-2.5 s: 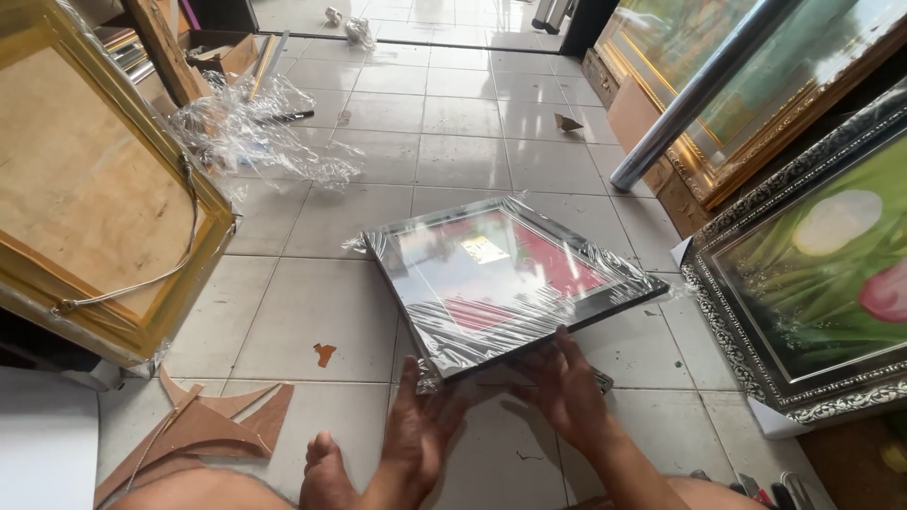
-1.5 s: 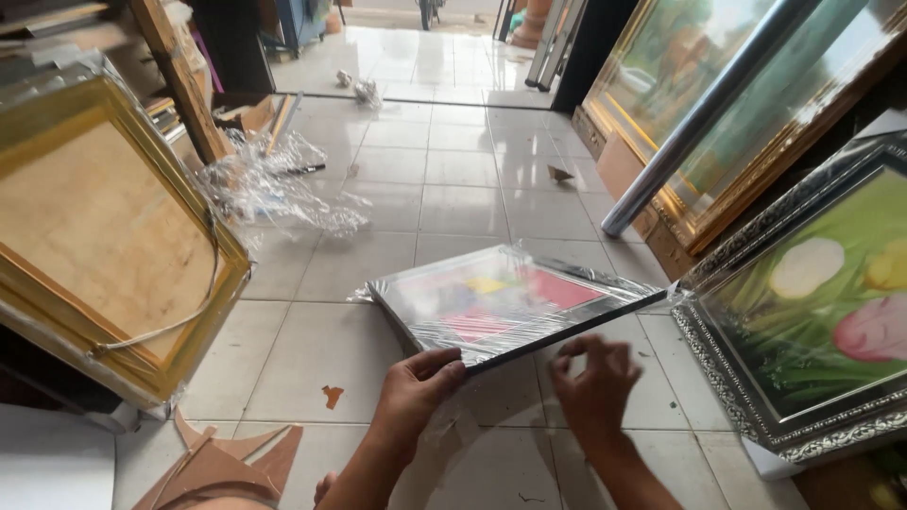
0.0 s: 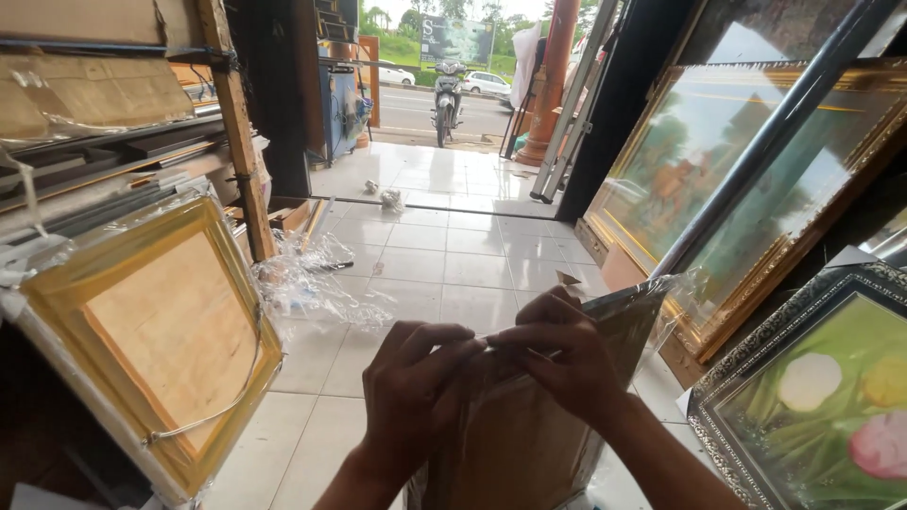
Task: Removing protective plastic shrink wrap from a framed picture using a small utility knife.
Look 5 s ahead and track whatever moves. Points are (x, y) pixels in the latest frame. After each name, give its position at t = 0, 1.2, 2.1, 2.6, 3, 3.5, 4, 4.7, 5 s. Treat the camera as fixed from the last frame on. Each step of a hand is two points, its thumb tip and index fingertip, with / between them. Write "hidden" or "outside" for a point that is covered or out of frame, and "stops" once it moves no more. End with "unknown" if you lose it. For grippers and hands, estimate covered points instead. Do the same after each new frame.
plastic-wrapped black framed picture: (524, 418) (532, 431) (543, 431) (548, 427) (537, 432) (539, 447) (539, 451) (533, 450) (531, 439)
small metal utility knife with teal ends: hidden hidden outside outside (582, 409) (534, 379) (535, 378) (541, 367) (578, 387)
left hand: (481, 354)/(482, 344) (519, 345)/(474, 366) (506, 349)/(465, 358) (500, 358)/(467, 356) (491, 356)/(477, 345) (499, 372)/(488, 354) (514, 388)/(491, 361) (523, 398)/(483, 354) (514, 368)/(486, 317)
right hand: (500, 349)/(494, 338) (513, 371)/(505, 377) outside/(624, 502) (628, 465)/(617, 468) (585, 363)/(570, 371) (539, 372)/(543, 386) (535, 368)/(548, 388) (535, 374)/(540, 384) (598, 343)/(564, 341)

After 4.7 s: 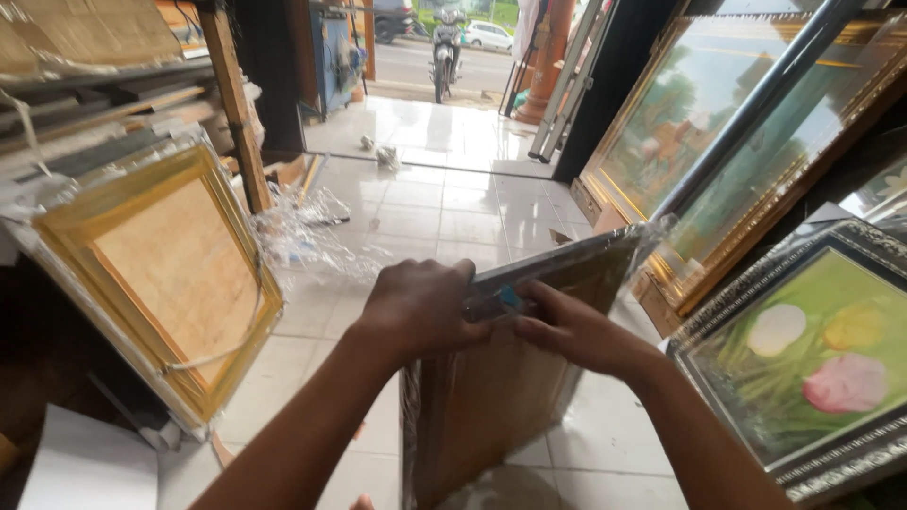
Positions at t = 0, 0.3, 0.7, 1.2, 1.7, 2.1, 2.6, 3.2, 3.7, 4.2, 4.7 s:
plastic-wrapped black framed picture: (503, 373) (504, 366) (502, 360) (510, 359) (512, 361) (510, 363) (507, 356) (501, 356) (502, 356) (499, 360) (494, 354)
small metal utility knife with teal ends: (513, 300) (547, 320) (555, 329) (533, 288) (516, 297) (517, 293) (543, 276) (542, 296) (517, 285) (511, 283) (545, 314)
left hand: (496, 327)/(462, 291) (490, 303)/(467, 259) (488, 279)/(462, 280) (490, 287)/(466, 279) (491, 294)/(474, 281) (503, 296)/(474, 282) (494, 308)/(466, 286) (489, 292)/(480, 280) (529, 290)/(481, 291) (510, 290)/(476, 274) (490, 281)/(465, 269)
right hand: (508, 307)/(514, 318) (569, 282)/(538, 281) (552, 271)/(535, 291) (531, 287)/(519, 292) (526, 290)/(542, 322) (524, 286)/(543, 306) (537, 280)/(543, 296) (533, 301)/(518, 311) (509, 324)/(510, 307) (489, 328)/(513, 293) (533, 307)/(525, 306)

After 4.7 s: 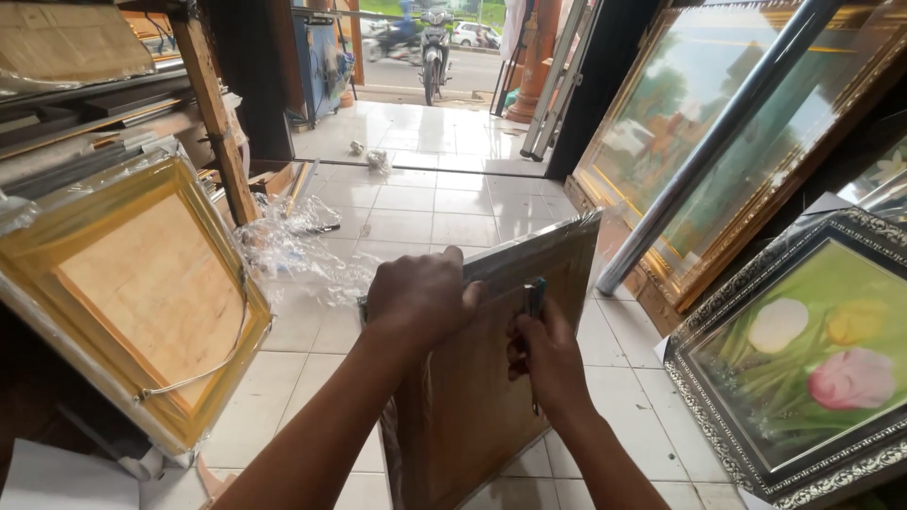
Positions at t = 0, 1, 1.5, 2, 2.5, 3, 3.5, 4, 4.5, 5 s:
plastic-wrapped black framed picture: (482, 368) (540, 310) (501, 377) (512, 330) (498, 319) (447, 339) (434, 335) (418, 328) (402, 323) (404, 325)
small metal utility knife with teal ends: (536, 323) hidden hidden (580, 374) (586, 491) hidden hidden hidden hidden hidden
left hand: (475, 290)/(448, 278) (519, 321)/(505, 302) (475, 436)/(488, 411) (436, 360)/(437, 347) (423, 319)/(438, 288) (356, 339)/(358, 304) (356, 302)/(309, 279) (327, 297)/(335, 301) (338, 296)/(315, 306) (327, 295)/(323, 299)
right hand: (522, 316)/(514, 314) (570, 256)/(574, 289) (571, 370)/(570, 359) (581, 344)/(585, 354) (583, 484)/(592, 483) (403, 336)/(389, 272) (379, 303)/(346, 259) (363, 290)/(363, 271) (351, 282)/(355, 277) (348, 275)/(349, 264)

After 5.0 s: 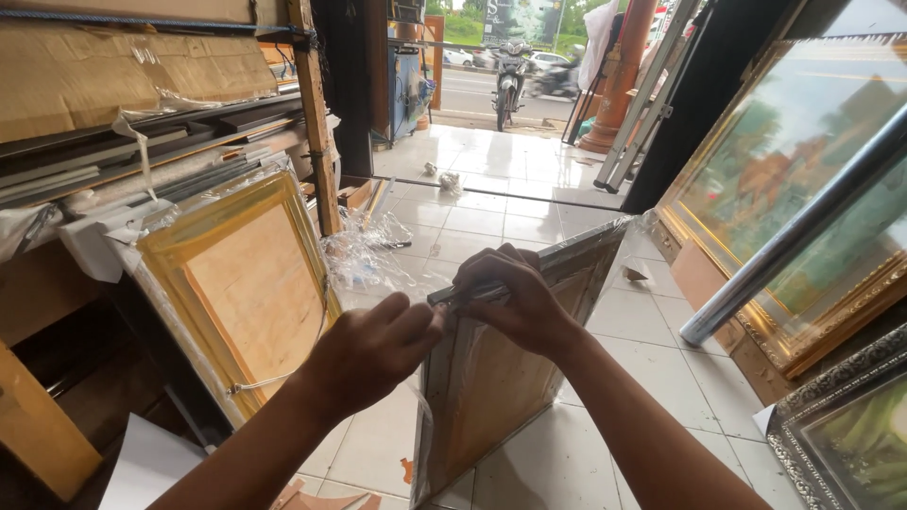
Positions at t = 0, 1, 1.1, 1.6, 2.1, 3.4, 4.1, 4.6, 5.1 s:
plastic-wrapped black framed picture: (507, 366) (491, 354) (497, 357) (517, 354) (506, 368) (552, 354) (535, 376) (541, 375) (533, 374)
small metal utility knife with teal ends: hidden hidden hidden outside (560, 414) (503, 332) (527, 352) (521, 355) (512, 321)
left hand: (432, 324)/(428, 327) (419, 289)/(413, 279) (417, 286)/(408, 277) (436, 289)/(420, 289) (446, 335)/(441, 316) (514, 337)/(490, 333) (483, 332)/(468, 316) (489, 327)/(467, 323) (491, 319)/(482, 326)
right hand: (453, 304)/(455, 294) (490, 325)/(474, 320) (547, 372)/(535, 366) outside (555, 383)/(542, 376) (486, 400)/(493, 400) (521, 341)/(495, 325) (519, 334)/(503, 328) (508, 335)/(498, 351)

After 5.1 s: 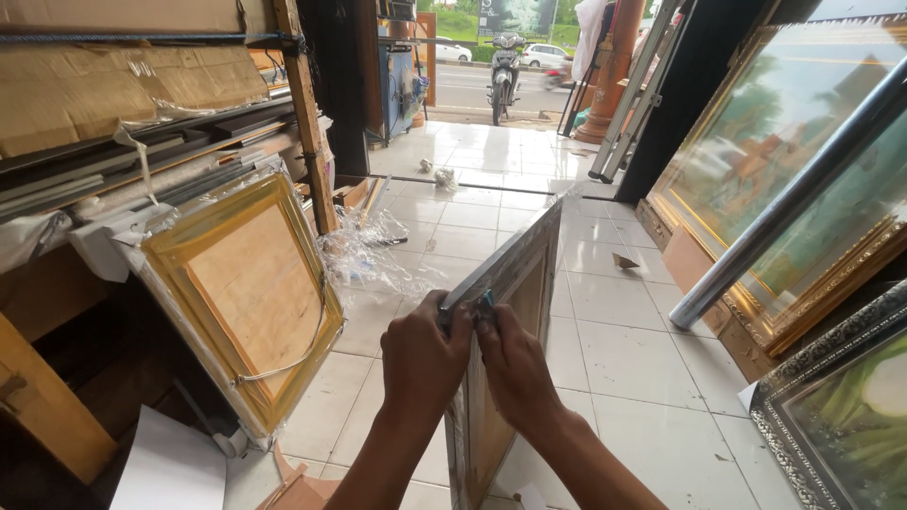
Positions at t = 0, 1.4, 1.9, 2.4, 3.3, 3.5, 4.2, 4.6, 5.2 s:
plastic-wrapped black framed picture: (506, 354) (513, 345) (509, 347) (506, 346) (616, 432) (609, 427) (541, 415) (512, 401) (486, 394)
small metal utility knife with teal ends: (486, 306) (486, 305) (481, 306) (528, 361) hidden hidden hidden (668, 496) outside
left hand: (466, 304)/(460, 311) (496, 310)/(468, 323) (491, 307)/(467, 324) (484, 325)/(468, 309) (525, 491)/outside (491, 438)/(511, 485) (491, 423)/(511, 423) (471, 413)/(478, 413) (457, 406)/(464, 403)
right hand: (482, 319)/(474, 334) (472, 351)/(475, 343) (472, 354)/(469, 354) (516, 356)/(516, 345) (748, 455)/(718, 455) (736, 457)/(715, 462) (681, 479)/(672, 480) (659, 489)/(664, 497) outside/(498, 476)

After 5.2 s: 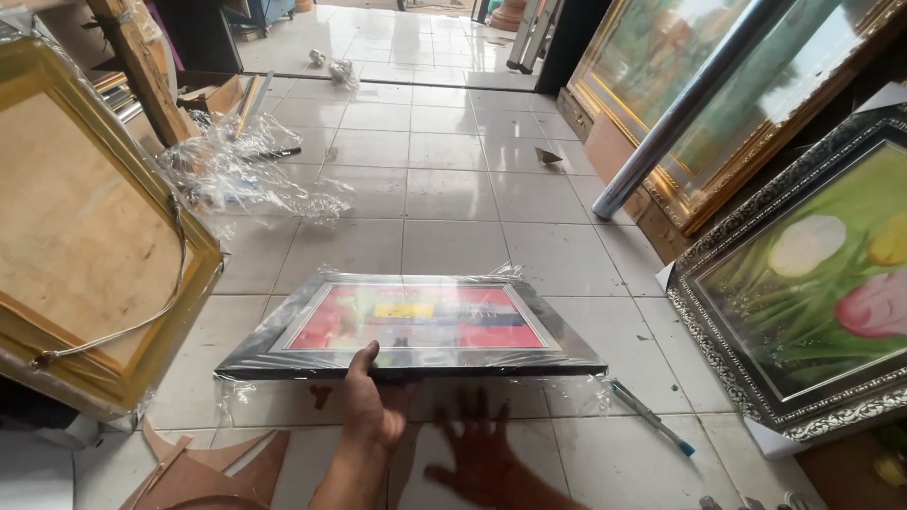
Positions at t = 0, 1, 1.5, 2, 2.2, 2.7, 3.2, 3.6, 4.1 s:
plastic-wrapped black framed picture: (411, 323) (411, 317) (384, 350) (379, 341) (383, 339) (393, 323) (398, 321) (392, 306) (395, 278)
left hand: (376, 343)/(385, 337) (366, 316)/(373, 315) (320, 249)/(340, 263) (441, 228)/(439, 232) (464, 189)/(439, 190) (459, 201)/(445, 226) (513, 266)/(517, 235) (525, 244)/(522, 240) (511, 223)/(510, 242)
right hand: (421, 475)/(435, 407) (540, 396)/(546, 307) (590, 302)/(579, 267) (568, 277)/(546, 230) (576, 261)/(563, 250) (556, 286)/(558, 269) (559, 262)/(552, 230) (559, 239)/(551, 235) (559, 242)/(545, 239)

